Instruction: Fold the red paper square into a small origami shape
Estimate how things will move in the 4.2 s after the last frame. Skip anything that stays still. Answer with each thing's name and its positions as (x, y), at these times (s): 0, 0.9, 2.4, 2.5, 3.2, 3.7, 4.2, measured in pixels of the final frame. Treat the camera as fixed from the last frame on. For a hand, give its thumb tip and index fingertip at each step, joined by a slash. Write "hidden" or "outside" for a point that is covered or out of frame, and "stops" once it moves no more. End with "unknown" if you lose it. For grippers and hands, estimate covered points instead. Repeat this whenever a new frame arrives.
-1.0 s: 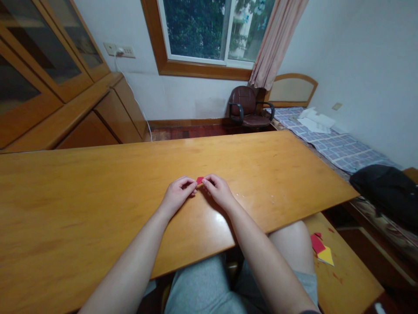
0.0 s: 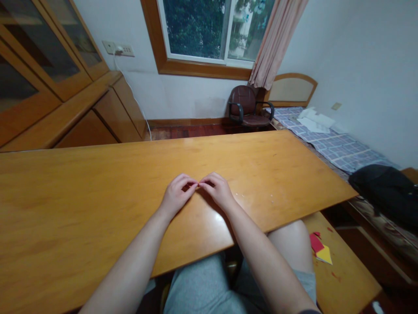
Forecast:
right hand: (200, 184)/(200, 186) (204, 181)/(203, 184) (204, 181)/(204, 179) (204, 180)/(204, 179) (201, 183)/(200, 185) stops

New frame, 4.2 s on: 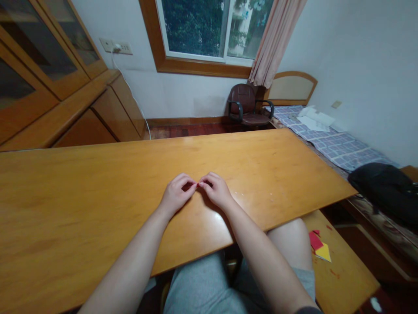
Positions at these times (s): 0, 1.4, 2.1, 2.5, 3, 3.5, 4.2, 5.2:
right hand: (200, 184)/(200, 186) (207, 177)/(206, 180) (202, 182)/(200, 180) (201, 184)/(201, 185) (201, 183)/(201, 185) (203, 180)/(203, 180) (201, 182)/(201, 185) (202, 182)/(202, 184)

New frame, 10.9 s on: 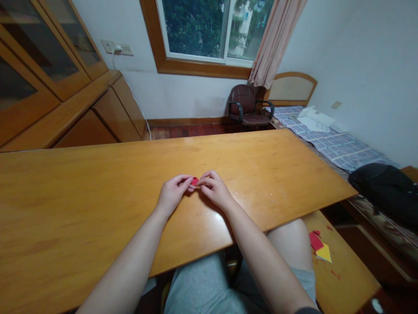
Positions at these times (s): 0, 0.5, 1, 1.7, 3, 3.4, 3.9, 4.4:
right hand: (202, 186)/(196, 186) (202, 182)/(199, 181) (201, 182)/(198, 180) (201, 182)/(198, 180) (203, 182)/(201, 180) stops

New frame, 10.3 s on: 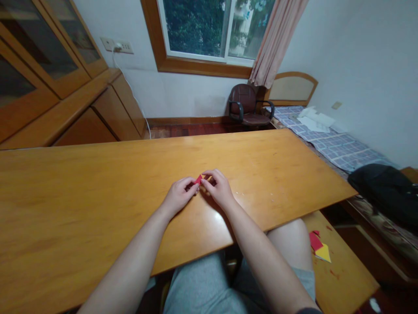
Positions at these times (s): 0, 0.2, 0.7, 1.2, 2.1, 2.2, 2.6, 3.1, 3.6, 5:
left hand: (199, 185)/(200, 189) (198, 184)/(200, 189) (197, 184)/(199, 188) (198, 184)/(198, 189) (195, 182)/(197, 184) (195, 182)/(197, 183) (195, 182)/(197, 183) (194, 182)/(197, 183) (193, 179)/(199, 181) (195, 179)/(196, 176)

